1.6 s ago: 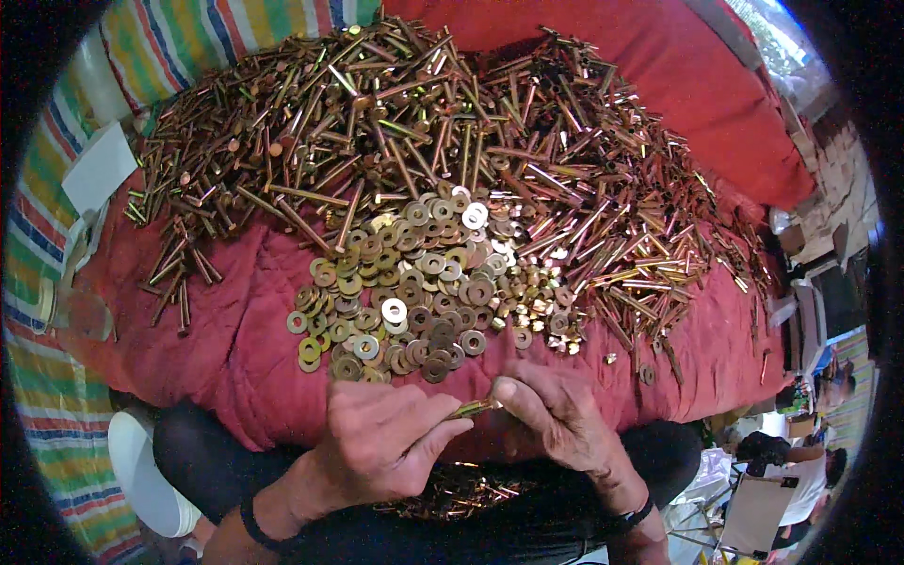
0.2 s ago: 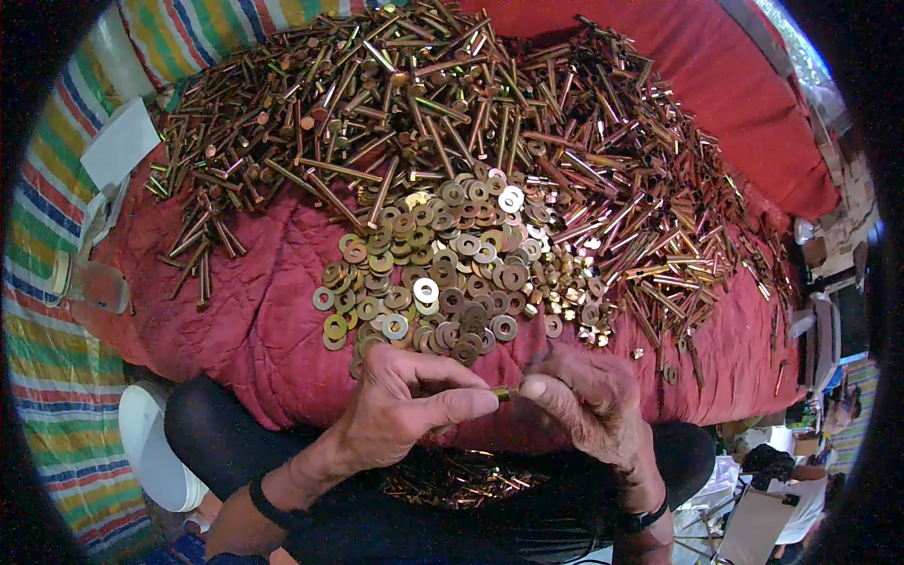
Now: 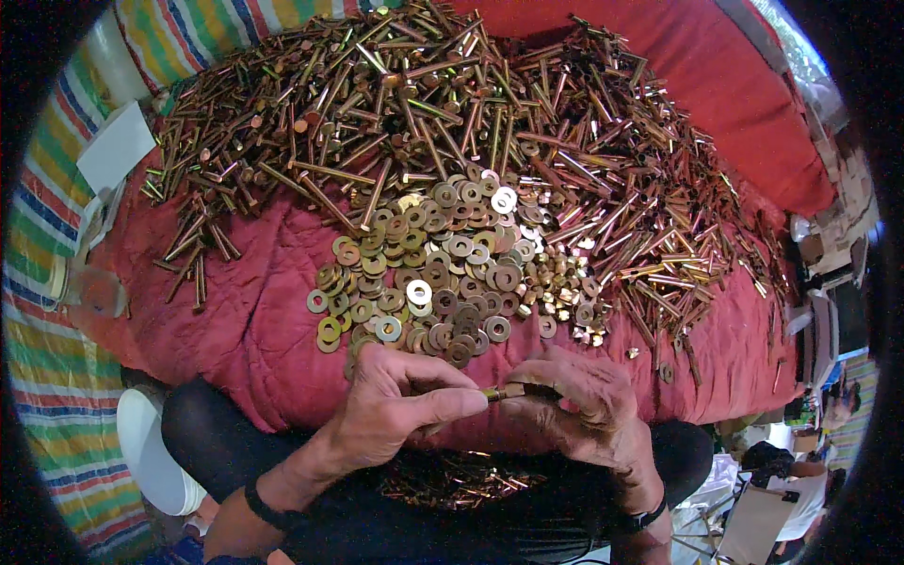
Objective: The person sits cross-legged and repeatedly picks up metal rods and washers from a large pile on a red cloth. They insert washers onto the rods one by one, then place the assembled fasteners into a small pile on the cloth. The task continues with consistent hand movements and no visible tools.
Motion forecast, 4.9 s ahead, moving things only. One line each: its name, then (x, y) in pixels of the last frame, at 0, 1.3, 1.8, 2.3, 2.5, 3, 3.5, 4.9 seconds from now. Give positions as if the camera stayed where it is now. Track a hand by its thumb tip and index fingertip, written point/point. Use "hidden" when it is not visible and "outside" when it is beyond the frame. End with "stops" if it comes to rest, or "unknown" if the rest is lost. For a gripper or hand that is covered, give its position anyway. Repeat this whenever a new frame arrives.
long brass-colored bolt: (331, 206) (302, 199) (421, 380) (438, 366) (463, 380) (485, 362) (456, 354) (471, 374)
brass-colored metal sleeve: hidden hidden hidden (534, 333) (538, 331) (535, 323) hidden (535, 358)
left hand: (477, 400)/(477, 399) (309, 205)/(304, 186) (433, 380)/(427, 368) (453, 375)/(447, 359) (488, 382)/(480, 363) (490, 351)/(486, 361) (462, 357)/(470, 373) (472, 383)/(475, 370)
right hand: (505, 407)/(514, 377) (640, 299)/(650, 293) (539, 343)/(538, 324) (518, 345)/(529, 326) (525, 345)/(530, 328) (521, 334)/(520, 327) (537, 341)/(541, 316) (521, 378)/(521, 354)

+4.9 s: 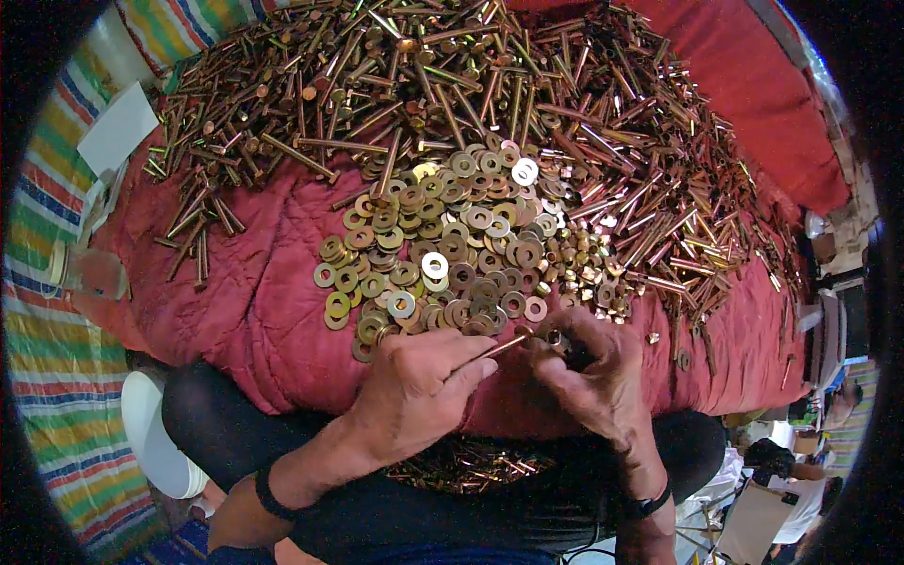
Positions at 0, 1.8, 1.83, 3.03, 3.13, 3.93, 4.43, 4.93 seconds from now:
long brass-colored bolt: (487, 355) (501, 361) (500, 358) (496, 390) (493, 384) stops
brass-colored metal sleeve: (555, 339) (507, 358) (506, 356) (471, 385) (468, 387) (463, 378) (465, 383) hidden
brass-colored hex nut: hidden hidden hidden (537, 386) (542, 381) (539, 368) (544, 381) (537, 375)
left hand: (489, 364)/(492, 350) (497, 365)/(511, 352) (494, 364)/(508, 351) (506, 389)/(502, 394) (514, 397)/(507, 382) (505, 388)/(504, 376) (509, 396)/(509, 389) (505, 390)/(505, 383)
right hand: (539, 360)/(540, 335) (602, 326)/(604, 303) (600, 323)/(602, 301) (535, 404)/(536, 375) (537, 397)/(540, 371) (530, 405)/(529, 369) (540, 398)/(549, 373) (525, 402)/(539, 370)

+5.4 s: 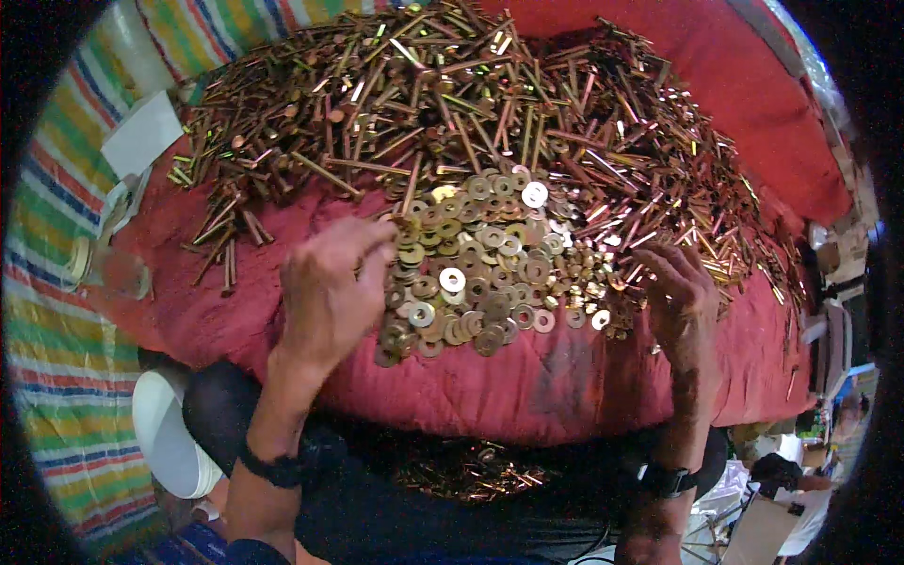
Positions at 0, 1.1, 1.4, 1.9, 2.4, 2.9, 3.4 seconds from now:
long brass-colored bolt: (411, 184) (391, 217) (389, 201) (513, 350) (503, 344) (483, 396) (520, 390)
brass-colored metal sleeve: hidden hidden hidden (598, 340) (584, 337) (523, 396) (524, 391)
flat metal washer: (542, 321) hidden hidden (554, 327) (517, 336) (502, 387) hidden
left hand: (386, 258)/(388, 235) (382, 242)/(382, 218) (384, 235)/(383, 217) (492, 364)/(511, 342) (483, 361)/(500, 339) (484, 357)/(499, 375) (519, 382)/(529, 383)
right hand: (647, 280)/(643, 259) (544, 337)/(553, 315) (564, 324)/(572, 322) (565, 339)/(566, 331) (583, 358)/(575, 316) (544, 428)/(528, 384) (585, 332)/(592, 312)

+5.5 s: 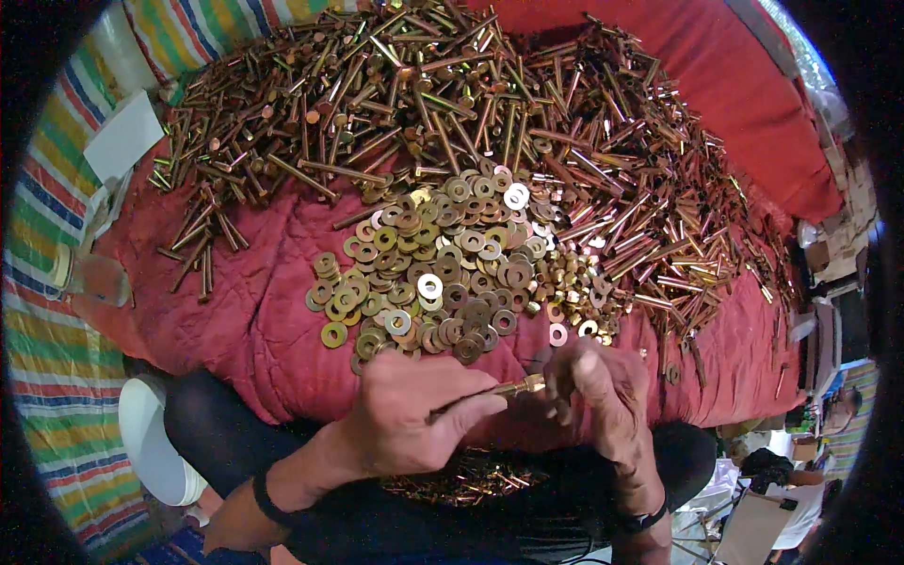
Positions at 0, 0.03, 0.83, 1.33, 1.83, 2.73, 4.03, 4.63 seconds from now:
long brass-colored bolt: (343, 171) (343, 171) (343, 171) (343, 171) (343, 171) hidden (489, 356) (496, 361)
brass-colored metal sleeve: hidden hidden hidden hidden hidden (666, 285) (554, 347) (563, 335)
flat metal washer: (557, 333) (557, 333) (557, 333) (557, 333) (557, 333) (557, 333) (533, 350) (541, 343)
brass-colored hex nut: (535, 383) (534, 381) (533, 387) (530, 396) (532, 413) hidden hidden hidden
left hand: (492, 408)/(492, 386) (492, 406)/(491, 386) (495, 403)/(493, 392) (496, 407)/(494, 399) (502, 426)/(501, 422) (342, 209)/(364, 171) (471, 378)/(494, 351) (472, 385)/(492, 363)
right hand: (551, 371)/(550, 384) (552, 375)/(550, 378) (524, 406)/(538, 373) (523, 416)/(530, 382) (534, 404)/(545, 394) (652, 279)/(659, 259) (530, 369)/(536, 340) (558, 358)/(557, 339)

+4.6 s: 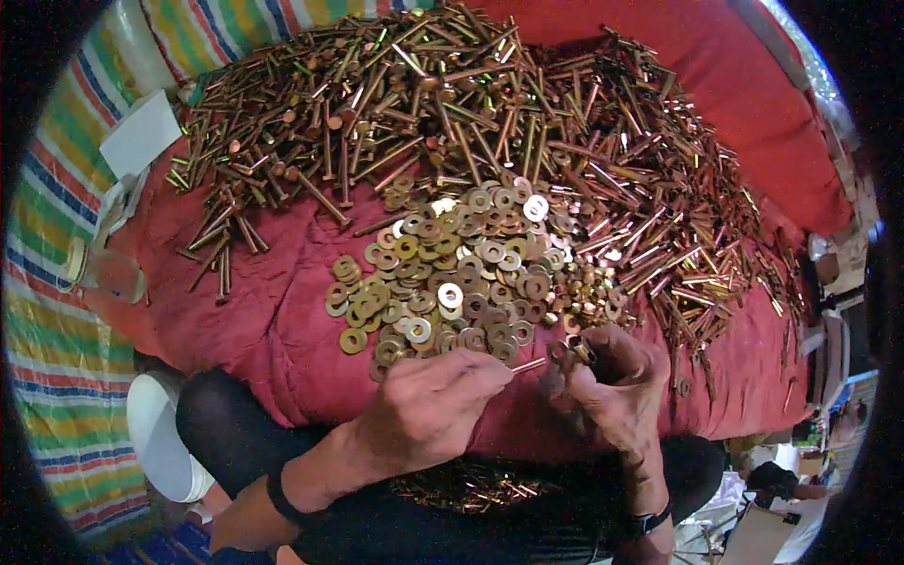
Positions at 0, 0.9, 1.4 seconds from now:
flat metal washer: (557, 353) (541, 368) (534, 369)
left hand: (488, 393)/(509, 372) (492, 380)/(496, 371) (482, 383)/(485, 373)
right hand: (572, 368)/(572, 350) (622, 327)/(602, 302) (601, 341)/(592, 299)

